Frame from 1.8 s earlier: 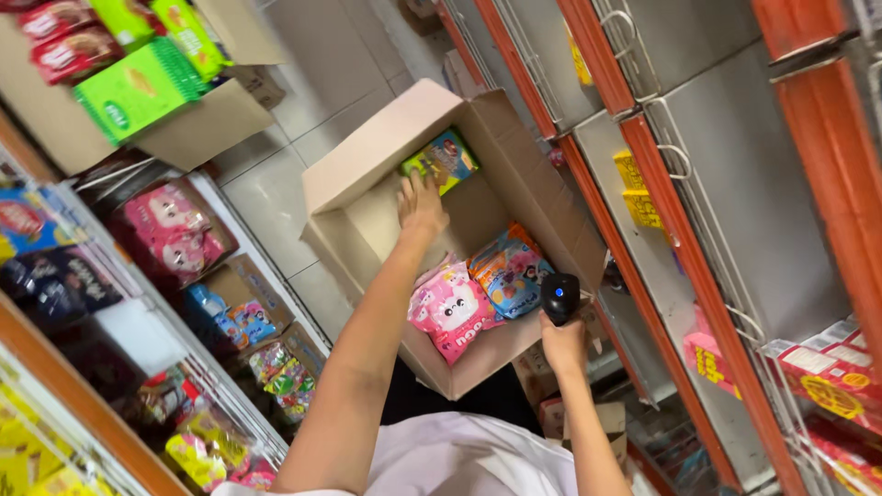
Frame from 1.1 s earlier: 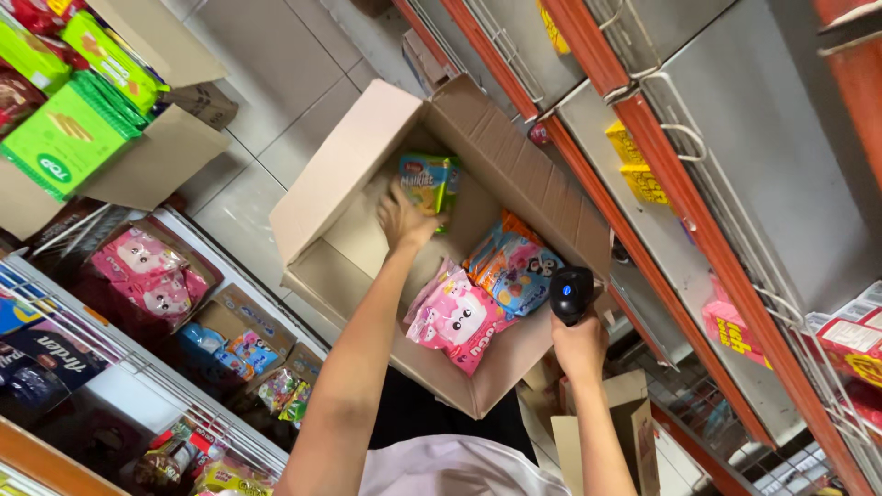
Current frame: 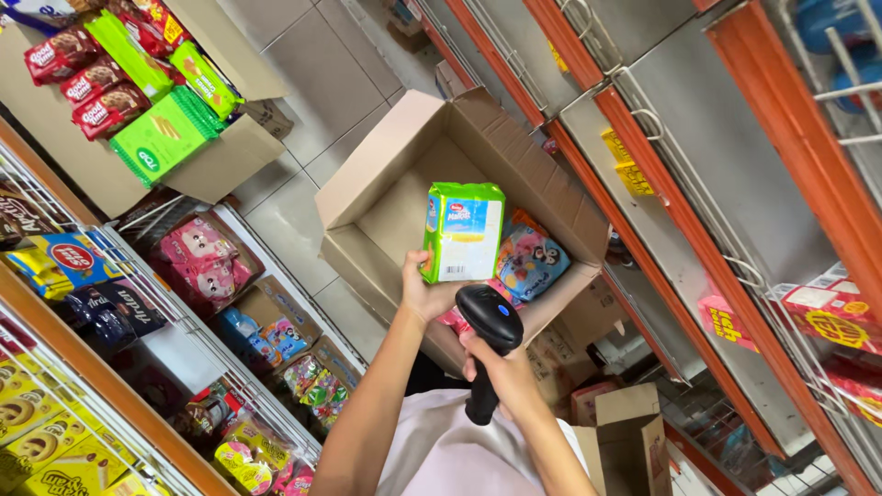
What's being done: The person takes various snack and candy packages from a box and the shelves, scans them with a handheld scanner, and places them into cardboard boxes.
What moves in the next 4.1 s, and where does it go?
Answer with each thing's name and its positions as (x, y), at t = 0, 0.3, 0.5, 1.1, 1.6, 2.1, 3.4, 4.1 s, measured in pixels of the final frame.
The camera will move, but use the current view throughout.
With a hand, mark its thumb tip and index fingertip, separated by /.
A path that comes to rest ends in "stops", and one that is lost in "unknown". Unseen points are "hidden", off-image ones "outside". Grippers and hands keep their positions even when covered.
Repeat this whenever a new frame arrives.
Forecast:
black handheld barcode scanner: (489, 324) (525, 298) (516, 276) (468, 331) (502, 346) stops
green Malkist cracker pack: (463, 233) (460, 228) (436, 236) (383, 301) (345, 416) outside outside outside
left hand: (423, 253)/(467, 234) (437, 255)/(458, 236) (416, 266)/(437, 244) (400, 339)/(348, 300) outside outside outside unknown
right hand: (465, 339)/(467, 342) (500, 316)/(502, 313) (497, 301)/(511, 278) (495, 327)/(473, 306) (350, 457)/(336, 424) outside unknown

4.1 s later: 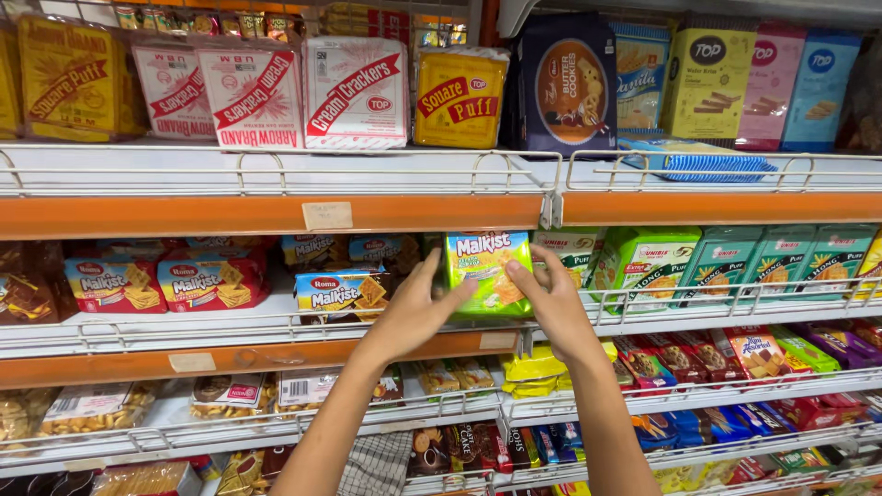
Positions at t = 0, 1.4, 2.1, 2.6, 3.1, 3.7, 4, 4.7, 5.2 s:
left hand: (474, 286)/(435, 246) (478, 317)/(474, 289) outside outside outside outside outside outside outside
right hand: (514, 269)/(525, 249) (517, 320)/(537, 287) outside outside outside outside outside outside outside

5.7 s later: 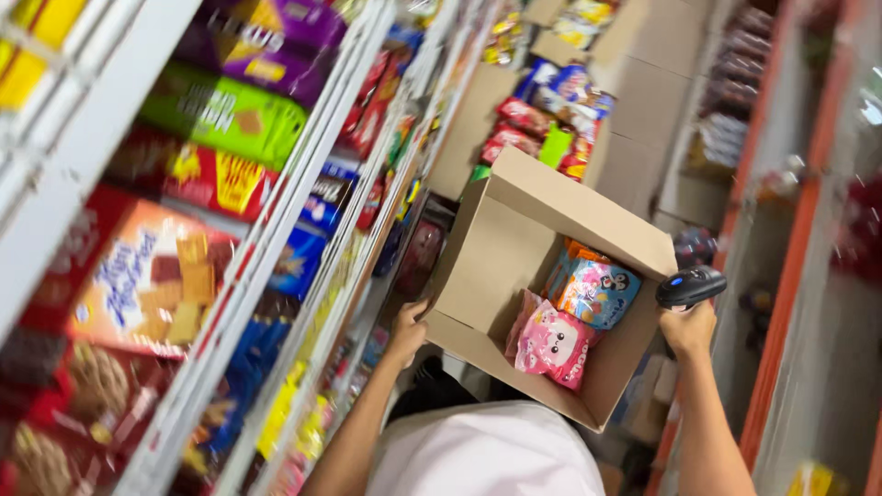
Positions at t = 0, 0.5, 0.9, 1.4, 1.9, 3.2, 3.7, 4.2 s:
black handheld barcode scanner: (690, 288) (623, 212) (565, 259) (566, 276) (575, 297) hidden hidden hidden
open cardboard box: (549, 287) (539, 296) (508, 335) (501, 316) (503, 318) hidden hidden hidden
left hand: (424, 322)/(430, 295) (487, 396)/(477, 384) (473, 451)/(459, 435) (455, 401)/(449, 385) (449, 361)/(447, 350) unknown
right hand: (662, 303)/(678, 292) (615, 232)/(615, 224) (562, 275)/(568, 262) (560, 292)/(568, 284) (566, 311)/(575, 306) unknown

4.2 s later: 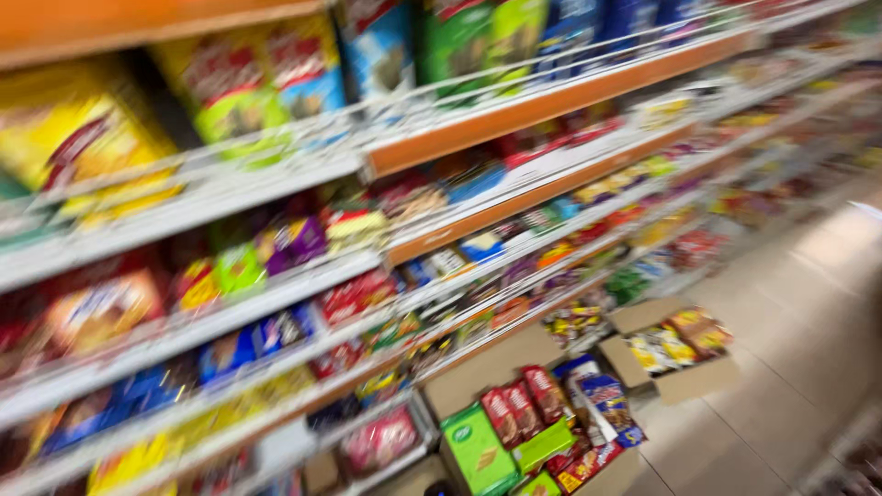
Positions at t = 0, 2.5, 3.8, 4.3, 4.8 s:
left hand: (425, 458)/(429, 450) outside outside outside outside
right hand: (438, 494)/(439, 478) outside outside outside outside

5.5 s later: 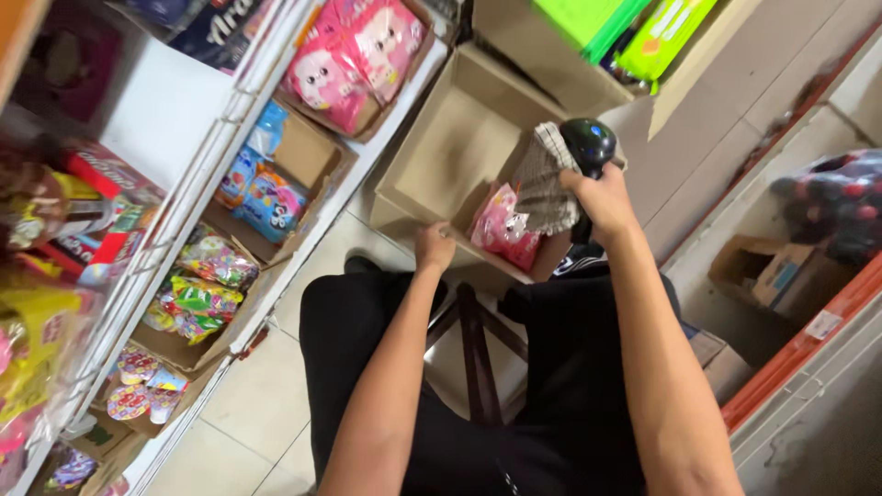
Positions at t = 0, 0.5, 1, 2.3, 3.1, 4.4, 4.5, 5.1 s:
black handheld barcode scanner: (587, 147) (582, 162) (599, 129) (590, 121) (304, 452) hidden hidden (319, 410)
checkered cloth: (547, 182) (459, 204) (554, 160) (536, 161) (281, 479) (451, 397) (444, 389) (327, 482)
pink Yogu candy bag: (504, 227) (504, 227) (504, 227) (442, 209) (272, 449) (350, 464) (344, 457) (276, 463)
left hand: (450, 235)/(447, 222) (456, 185)/(443, 169) (523, 175)/(532, 145) (433, 224)/(423, 210) (253, 450)/(253, 382) (322, 494)/(314, 427) (307, 486)/(287, 406) (239, 439)/(277, 407)
right hand: (562, 177)/(563, 164) (552, 176)/(557, 174) (556, 150)/(560, 137) (546, 144)/(553, 122) outside/(292, 438) (446, 378)/(399, 366) (444, 375)/(402, 357) (331, 471)/(307, 424)

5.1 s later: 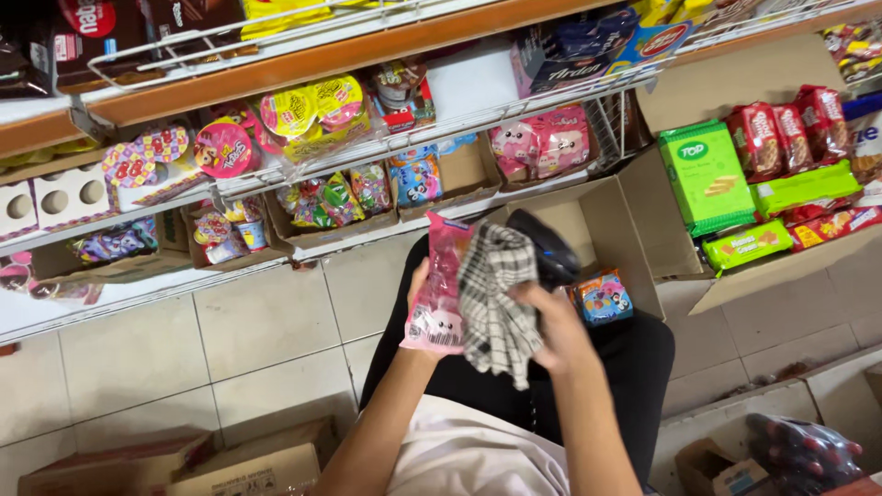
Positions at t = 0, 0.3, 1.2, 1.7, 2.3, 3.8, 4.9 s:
black handheld barcode scanner: (544, 248) (539, 228) (549, 138) (541, 105) (479, 330) (685, 293) (615, 220)
checkered cloth: (499, 300) (509, 276) (507, 167) (466, 80) stops
pink Yogu candy bag: (438, 287) (457, 273) (413, 240) (421, 236) (443, 234) (588, 251) (520, 160)
left hand: (427, 256)/(472, 251) (426, 257)/(464, 248) (378, 228)/(429, 211) (378, 223)/(437, 205) (392, 225)/(464, 212) (536, 244)/(555, 234) (507, 155)/(499, 153)
right hand: (526, 286)/(511, 260) (508, 270)/(521, 240) (511, 147)/(507, 144) (514, 112)/(511, 112) (457, 358)/(455, 371) (634, 290)/(642, 288) (595, 231)/(594, 229)

